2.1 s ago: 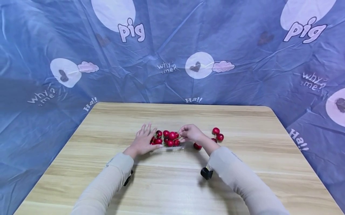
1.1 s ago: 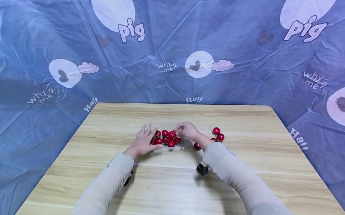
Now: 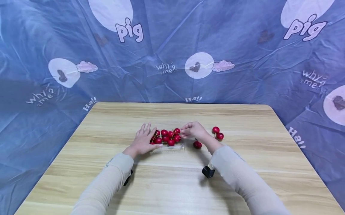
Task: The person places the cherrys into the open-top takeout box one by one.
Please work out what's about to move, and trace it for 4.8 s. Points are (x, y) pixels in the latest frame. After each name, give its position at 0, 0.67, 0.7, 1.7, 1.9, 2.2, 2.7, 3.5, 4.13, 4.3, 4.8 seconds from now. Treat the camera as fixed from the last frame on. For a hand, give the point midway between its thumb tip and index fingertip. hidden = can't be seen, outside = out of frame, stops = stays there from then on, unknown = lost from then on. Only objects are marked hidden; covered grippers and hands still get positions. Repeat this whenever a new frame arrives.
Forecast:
right hand: (185, 131) (198, 132) (199, 133) (212, 144) (214, 146) (216, 147) (215, 150) (213, 151) stops

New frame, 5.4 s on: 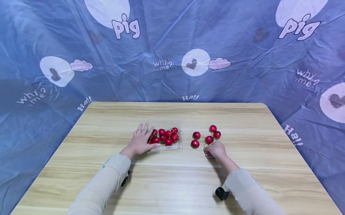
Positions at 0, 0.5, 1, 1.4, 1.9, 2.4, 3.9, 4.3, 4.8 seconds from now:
single red cherry with stem: (209, 140) (209, 140) (207, 138) (199, 138) (187, 136) (177, 135) (164, 142) (162, 143) (162, 144)
right hand: (208, 151) (209, 150) (210, 149) (204, 150) (199, 143) (191, 139) (174, 139) (172, 140) (172, 141)

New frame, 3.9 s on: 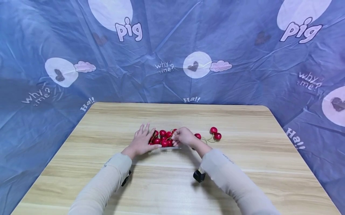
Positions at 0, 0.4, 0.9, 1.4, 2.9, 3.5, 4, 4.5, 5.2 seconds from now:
right hand: (175, 140) (173, 141) (173, 142) (175, 140) (200, 135) (209, 138) (212, 140) (210, 141) (207, 143)

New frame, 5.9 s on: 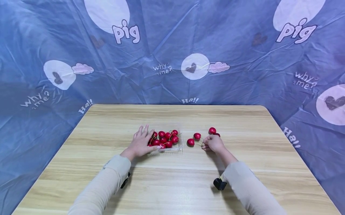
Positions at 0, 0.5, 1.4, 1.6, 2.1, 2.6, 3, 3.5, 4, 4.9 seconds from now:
pair of red cherries on joined stems: (194, 140) (193, 138) (188, 133) (185, 133) (177, 134) (170, 134) (166, 133) (162, 134) stops
right hand: (208, 143) (207, 141) (202, 137) (198, 137) (190, 138) (183, 138) (177, 137) (173, 136) stops

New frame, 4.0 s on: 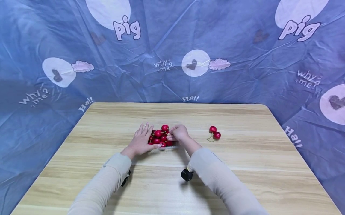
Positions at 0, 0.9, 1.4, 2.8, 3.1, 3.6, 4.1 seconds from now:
right hand: (172, 132) (172, 132) (176, 131) (202, 136) (206, 139) (213, 141) (218, 142)

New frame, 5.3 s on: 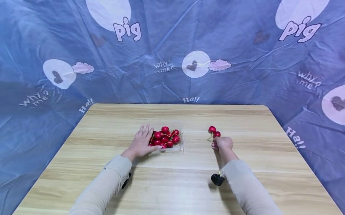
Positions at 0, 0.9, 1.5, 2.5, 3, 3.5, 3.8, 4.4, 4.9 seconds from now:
pair of red cherries on joined stems: (215, 132) (215, 130) (208, 129) (184, 135) (180, 138) (178, 141) (178, 143) (175, 144) (172, 143)
right hand: (219, 141) (224, 136) (220, 131) (197, 132) (191, 133) (187, 134) (183, 134) (179, 135) (175, 132)

